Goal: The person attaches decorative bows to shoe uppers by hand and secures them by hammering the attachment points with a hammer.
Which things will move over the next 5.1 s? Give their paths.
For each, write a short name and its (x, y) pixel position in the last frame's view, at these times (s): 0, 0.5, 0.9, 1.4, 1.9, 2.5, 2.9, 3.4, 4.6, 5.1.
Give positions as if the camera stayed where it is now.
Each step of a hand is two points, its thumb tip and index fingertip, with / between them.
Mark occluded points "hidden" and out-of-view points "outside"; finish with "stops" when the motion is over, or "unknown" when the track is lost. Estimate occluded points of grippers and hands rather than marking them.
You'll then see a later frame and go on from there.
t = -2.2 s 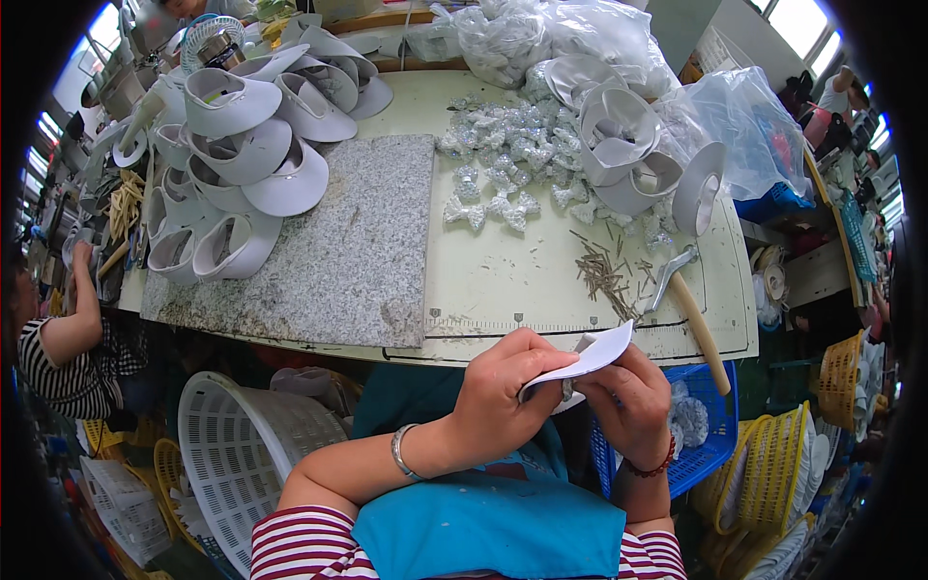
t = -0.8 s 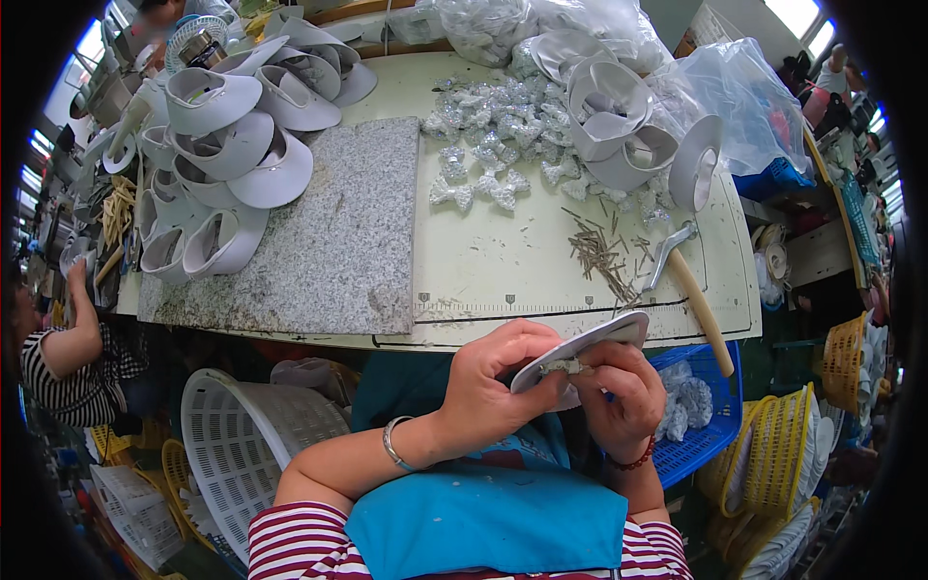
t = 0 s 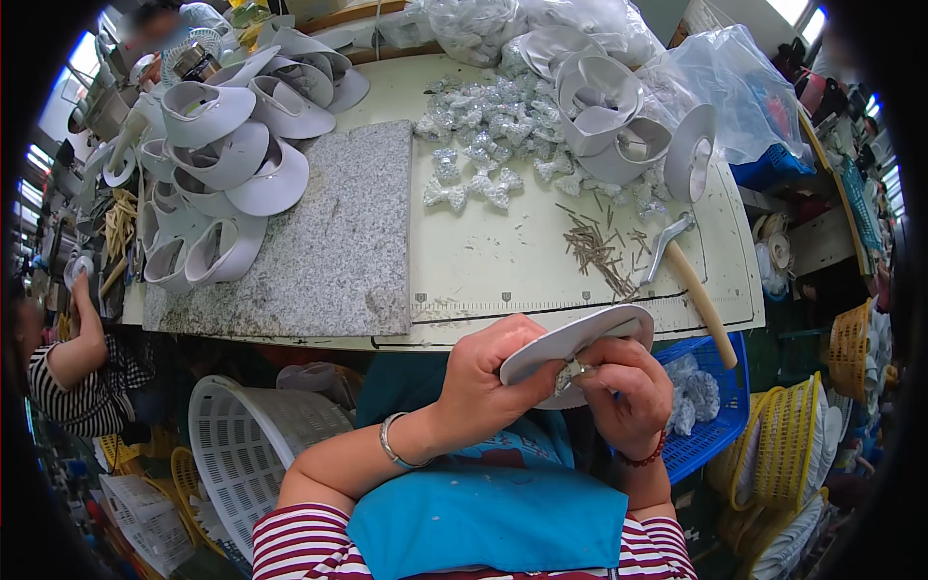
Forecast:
white shoe upper: (576, 341) (571, 339) (574, 346) (574, 347) (577, 357) (588, 358) (585, 363) (578, 385) (573, 378) (567, 370)
silver glitter bow: (570, 374) (566, 376) (564, 380) (564, 381) (570, 384) (562, 388) (574, 384) (567, 398) hidden hidden
left hand: (558, 370)/(562, 354) (557, 366)/(554, 361) (551, 373)/(554, 361) (550, 372)/(556, 360) (555, 375)/(558, 363) (554, 379)/(569, 356) (552, 377)/(565, 355) (560, 389)/(575, 364) (553, 380)/(572, 352) (563, 379)/(572, 351)
right hand: (574, 377)/(590, 371) (571, 380)/(579, 378) (576, 385)/(587, 377) (571, 385)/(586, 375) (568, 396)/(590, 388) (572, 385)/(587, 381) (582, 360)/(640, 315) (573, 387)/(618, 380) (570, 371)/(602, 376) (576, 376)/(598, 363)

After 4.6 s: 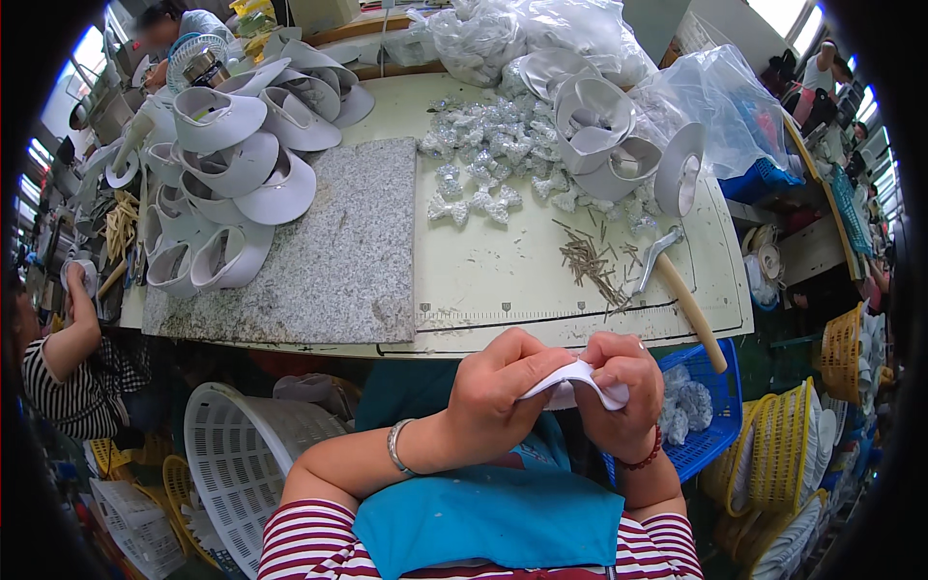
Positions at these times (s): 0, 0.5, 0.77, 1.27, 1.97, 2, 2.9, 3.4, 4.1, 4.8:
white shoe upper: (571, 380) (565, 372) (561, 363) (436, 270) (385, 280) (386, 280) (383, 279) stops
wooden-handled hammer: (682, 293) (682, 293) (682, 293) (682, 293) (618, 316) (601, 320) (470, 297) (471, 299) (460, 284) (466, 275)
left hand: (552, 383)/(569, 355) (561, 382)/(569, 354) (561, 371)/(571, 352) (426, 325)/(430, 300) (400, 355)/(387, 315) (400, 354)/(386, 313) (386, 343)/(379, 305) (386, 344)/(380, 307) (399, 341)/(382, 300) (392, 337)/(378, 296)
right hand: (568, 374)/(598, 376) (573, 378)/(594, 365) (570, 366)/(589, 359) (674, 284)/(689, 263) (606, 300)/(601, 289) (569, 309)/(567, 294) (434, 304)/(438, 297) (437, 305)/(435, 296) (426, 292)/(430, 283) (434, 290)/(436, 276)

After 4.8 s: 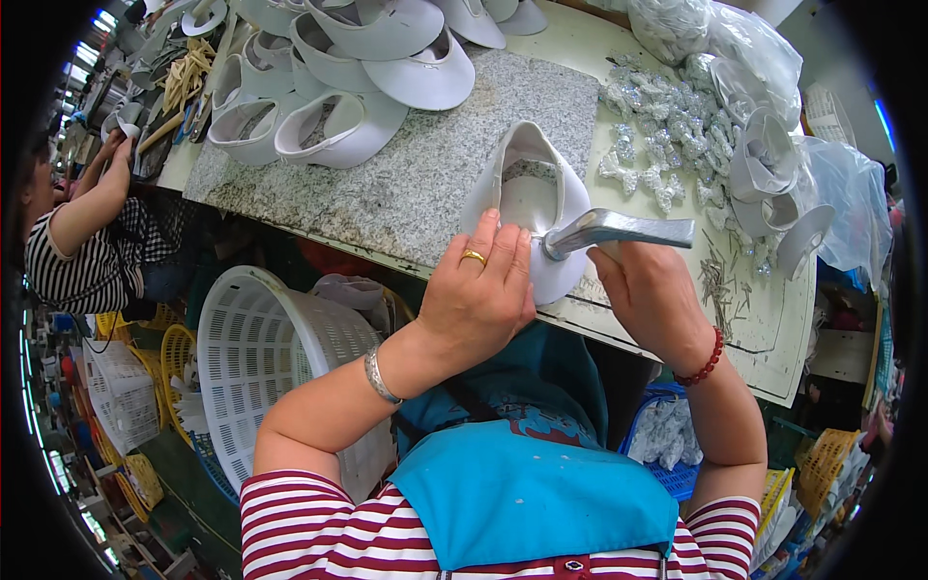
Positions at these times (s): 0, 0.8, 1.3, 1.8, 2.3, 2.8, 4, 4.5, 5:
white shoe upper: (528, 210) (535, 209) (533, 208) (532, 203) (533, 205) (531, 206) (513, 37) outside outside
wooden-handled hammer: (635, 255) (637, 284) (631, 256) (631, 285) (633, 273) (635, 274) (755, 358) (758, 357) (769, 355)
white shoe upper: (764, 157) (764, 157) (764, 157) (764, 157) (764, 157) (764, 157) (764, 157) (764, 157) (767, 117)
left hand: (517, 285)/(522, 235) (523, 288)/(526, 237) (524, 290)/(525, 242) (525, 291)/(523, 244) (513, 274)/(520, 231) (519, 284)/(512, 242) (522, 106)/(528, 63) (691, 123)/(696, 95) (737, 149)/(750, 136)
right hand: (597, 256)/(602, 242) (599, 276)/(597, 260) (600, 258)/(592, 237) (585, 273)/(598, 268) (592, 266)/(596, 255) (577, 257)/(595, 252) (750, 331)/(754, 322) (750, 333)/(760, 325) (751, 349)/(768, 339)

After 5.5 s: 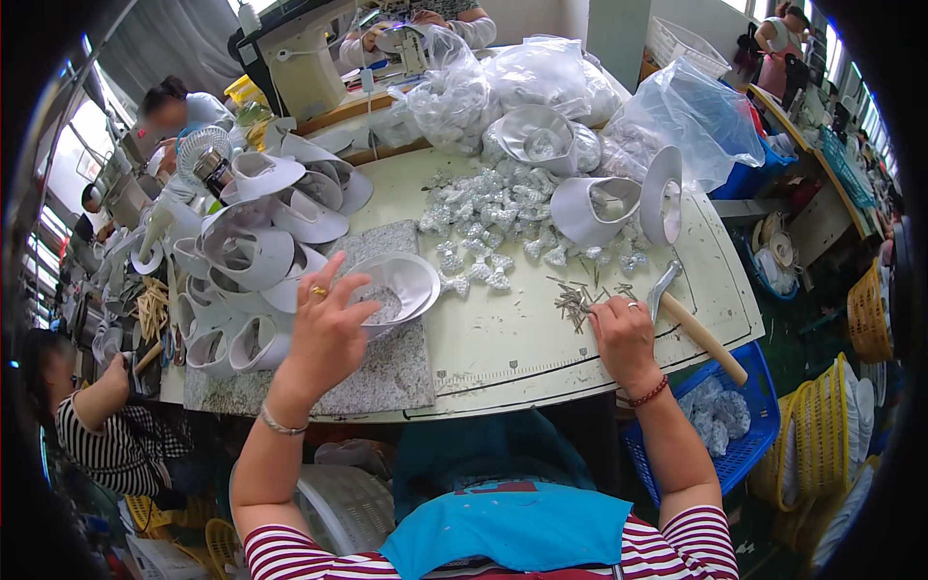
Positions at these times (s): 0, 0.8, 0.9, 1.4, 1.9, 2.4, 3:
silver glitter bow: (490, 271) (530, 281) (527, 292) (525, 310) (535, 345) stops
thin metal pin: hidden hidden hidden (568, 342) (557, 349) (546, 353) (545, 354)
left hand: (350, 325)/(368, 310) (525, 287)/(527, 291) (518, 292)/(526, 296) (534, 321)/(545, 300) (535, 336)/(552, 323) (525, 346)/(535, 342) (526, 351)/(536, 343)
right hand: (592, 319)/(597, 317) (594, 316)/(596, 299) (593, 319)/(594, 297) (579, 330)/(570, 318) (561, 351)/(558, 344) (552, 361)/(550, 355) (549, 359)/(548, 355)

